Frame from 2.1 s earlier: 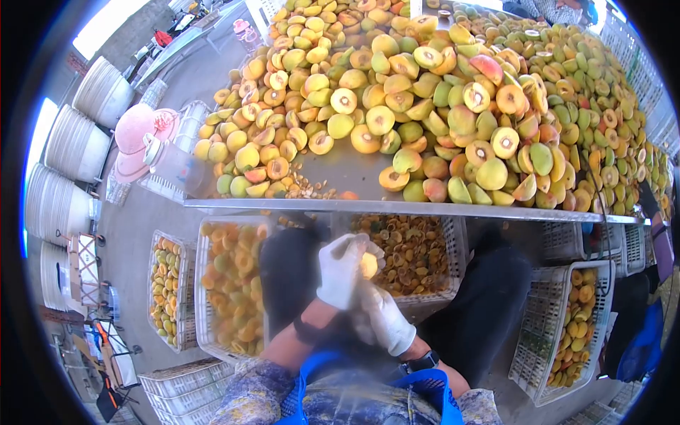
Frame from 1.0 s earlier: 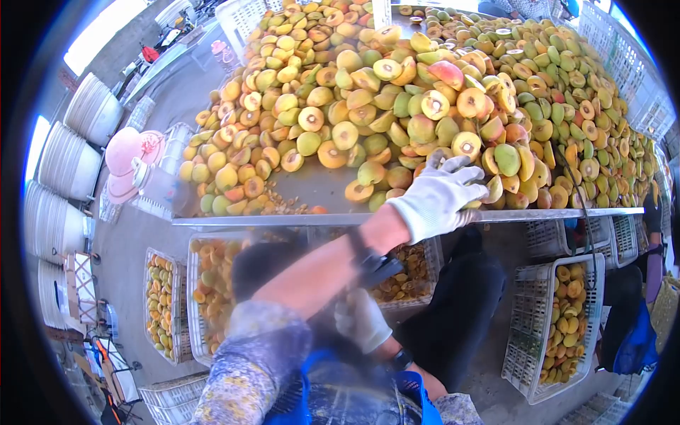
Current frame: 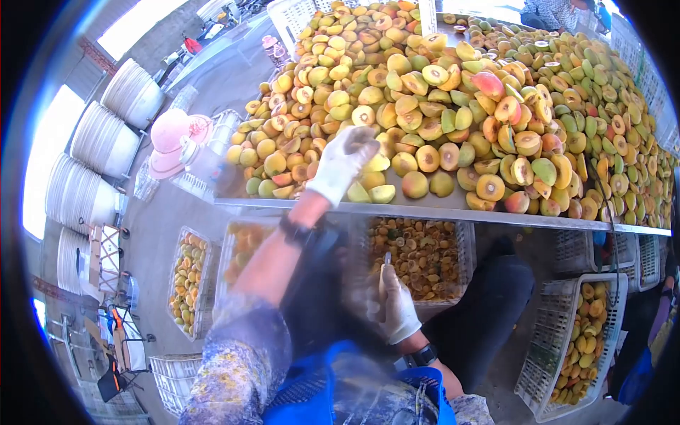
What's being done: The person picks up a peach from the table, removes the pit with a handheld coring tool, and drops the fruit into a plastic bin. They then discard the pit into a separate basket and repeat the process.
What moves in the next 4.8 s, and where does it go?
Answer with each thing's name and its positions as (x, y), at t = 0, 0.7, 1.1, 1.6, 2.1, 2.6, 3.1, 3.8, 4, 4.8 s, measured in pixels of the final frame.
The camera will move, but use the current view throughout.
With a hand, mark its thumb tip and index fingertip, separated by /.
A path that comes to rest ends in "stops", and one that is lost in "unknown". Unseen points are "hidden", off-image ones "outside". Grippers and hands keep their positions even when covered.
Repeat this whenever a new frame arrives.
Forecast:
wooden-handled coring tool: (386, 271) (380, 255) (393, 257) (397, 248) (383, 257) (380, 259) (378, 262) (376, 268) (373, 265) hidden
left hand: (377, 146)/(372, 136) (346, 222)/(371, 233) (358, 239)/(376, 223) (380, 250)/(387, 238) (365, 228)/(378, 225) (373, 231)/(382, 231) (368, 224)/(378, 235) (378, 232)/(383, 241) (373, 229)/(379, 238) (366, 226)/(378, 230)
right hand: (390, 266)/(373, 280) (372, 263)/(371, 266) (388, 261)/(381, 254) (396, 254)/(389, 255) (375, 265)/(378, 263) (372, 265)/(375, 263) (372, 265)/(374, 265) (369, 270)/(368, 272) (367, 267)/(371, 267) (371, 270)/(372, 263)

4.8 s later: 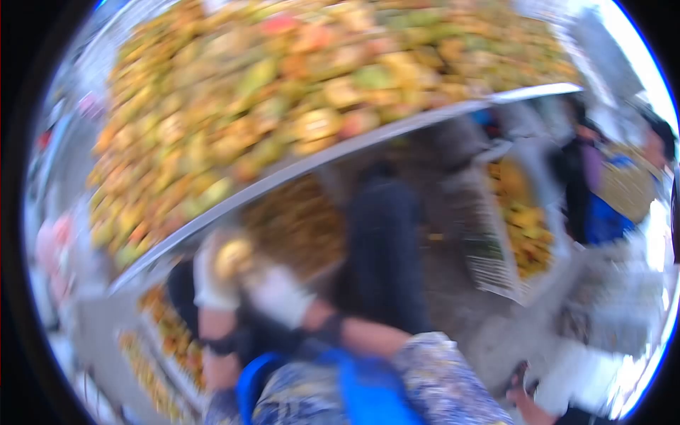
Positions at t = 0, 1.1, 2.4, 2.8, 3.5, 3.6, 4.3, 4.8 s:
yellow-green peach half: (234, 259) (230, 262) (215, 263) (218, 257) stops
left hand: (216, 237)/(229, 233) (214, 243)/(226, 241) (187, 237)/(208, 252) (188, 234)/(204, 247) (196, 233)/(215, 249) (199, 233)/(218, 249) (213, 229)/(231, 241) (208, 233)/(227, 245)
right hand: (243, 277)/(242, 269) (240, 277)/(242, 271) (231, 275)/(235, 268) stops

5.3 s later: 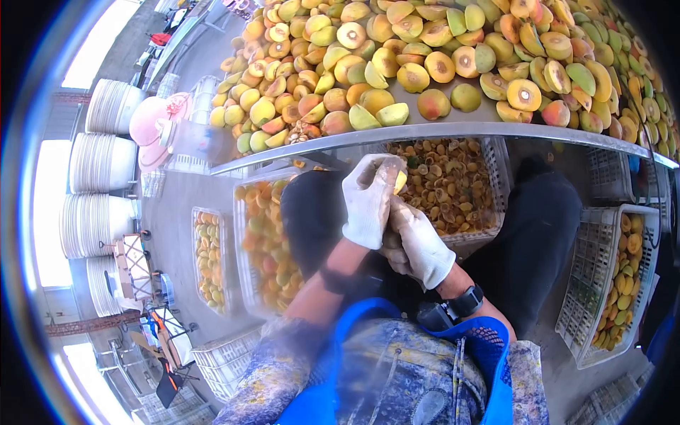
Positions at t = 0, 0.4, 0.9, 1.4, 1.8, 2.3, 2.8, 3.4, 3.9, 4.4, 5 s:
wooden-handled coring tool: (395, 212) (401, 224) (406, 236) (400, 235) (402, 223) (411, 237) (389, 241) (421, 211) (407, 215) (407, 215) (405, 209)
yellow-green peach half: (397, 182) (400, 193) (416, 203) (403, 205) (402, 209) (401, 200) (387, 203) hidden hidden hidden hidden
left hand: (393, 163)/(397, 162) (397, 169)/(410, 179) (423, 182)/(428, 189) (392, 172)/(411, 188) (385, 172)/(411, 187) (363, 159)/(407, 180) (364, 159)/(395, 181) (237, 231)/(238, 228) (294, 306)/(294, 294) (285, 305)/(286, 300) (371, 115)/(361, 94)
right hand: (394, 197)/(382, 218) (407, 205)/(401, 238) (406, 215)/(397, 249) (402, 216)/(395, 250) (396, 230)/(389, 242) (427, 221)/(421, 255) (399, 230)/(395, 259) (431, 194)/(415, 215) (412, 196)/(404, 215) (413, 197)/(405, 217) (401, 201)/(395, 195)

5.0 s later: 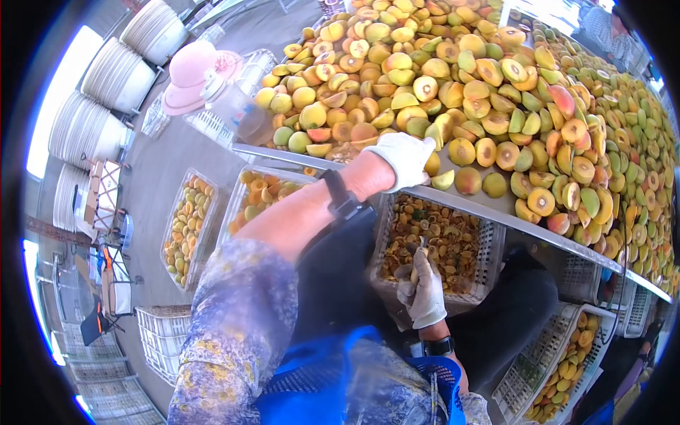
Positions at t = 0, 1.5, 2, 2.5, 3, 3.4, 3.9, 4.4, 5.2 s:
wooden-handled coring tool: (419, 260) (477, 249) (461, 251) (454, 254) (444, 257) (442, 256) (431, 257) (416, 255) (415, 255)
yellow-green peach half: hidden (447, 248) (426, 250) (416, 233) (407, 236) (420, 244) (406, 238) (408, 241) (415, 243)
left hand: (425, 174)/(423, 152) (452, 248)/(455, 241) (427, 244)/(456, 237) (417, 219)/(432, 219) (402, 217)/(426, 221) (425, 229)/(440, 226) (416, 221)/(415, 220) (414, 221)/(415, 219) (430, 220)/(427, 229)
right hand: (419, 254)/(412, 246) (479, 247)/(459, 238) (451, 257)/(446, 243) (434, 261)/(435, 253) (442, 261)/(432, 261) (429, 265)/(428, 254) (428, 263)/(419, 266) (410, 264)/(408, 266) (409, 260)/(405, 259)

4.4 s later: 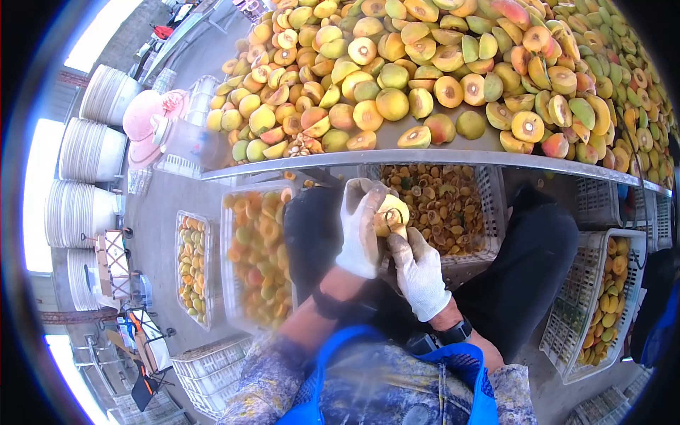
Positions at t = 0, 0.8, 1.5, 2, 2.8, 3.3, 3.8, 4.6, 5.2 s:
wooden-handled coring tool: (397, 227) (399, 228) (408, 224) (405, 225) (408, 226) hidden hidden (410, 257) (423, 278)
yellow-green peach half: (390, 215) (398, 214) (410, 210) (412, 210) (411, 213) (406, 217) (408, 219) (419, 223) (437, 243)
left hand: (380, 191)/(384, 189) (395, 185)/(399, 196) (400, 184)/(408, 193) (405, 186)/(408, 194) (405, 175)/(413, 194) (401, 188)/(405, 196) (402, 191)/(404, 202) (420, 198)/(425, 213) (451, 221)/(450, 229)
right hand: (391, 241)/(394, 243) (393, 235)/(391, 236) (404, 228)/(389, 232) (399, 229)/(393, 234) (405, 229)/(393, 243) (403, 230)/(395, 261) (402, 232)/(394, 266) (413, 234)/(407, 274) (442, 254)/(428, 289)

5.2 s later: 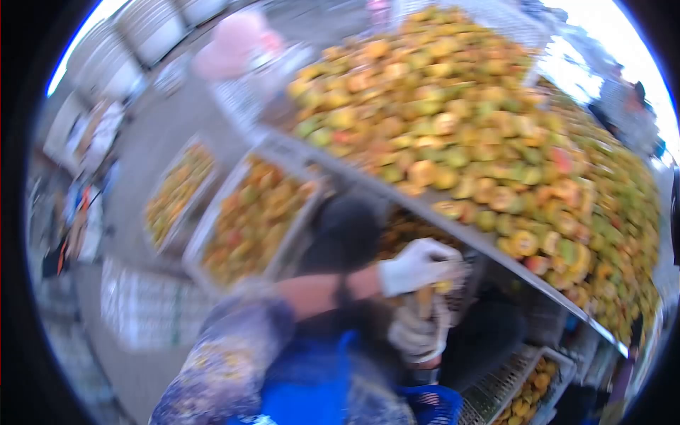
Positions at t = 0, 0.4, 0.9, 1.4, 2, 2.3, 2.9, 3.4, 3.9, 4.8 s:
wooden-handled coring tool: (425, 301) (438, 284) (408, 272) (405, 270) (407, 272) (412, 275) (428, 259) (424, 259) (425, 266) (418, 266)
yellow-green peach half: (443, 283) (366, 217) hidden hidden hidden hidden hidden hidden hidden hidden
yellow-orange peach half: hidden hidden hidden hidden hidden (392, 127) (432, 245) (428, 246) (419, 248) (428, 256)
left hand: (460, 272)/(455, 278) (362, 180)/(371, 184) (251, 286)/(252, 276) (257, 283)/(258, 280) (395, 148)/(393, 130) (395, 122)/(397, 123) (430, 232)/(438, 231) (437, 233)/(444, 237) (425, 238)/(424, 235) (439, 233)/(439, 247)
right hand: (443, 291)/(428, 309) (451, 285)/(438, 304) (420, 269)/(406, 280) (419, 266)/(399, 272) (416, 266)/(391, 266) (423, 266)/(398, 261) (419, 265)/(411, 266) (420, 261)/(412, 259) (420, 270)/(408, 272) (410, 268)/(408, 265)

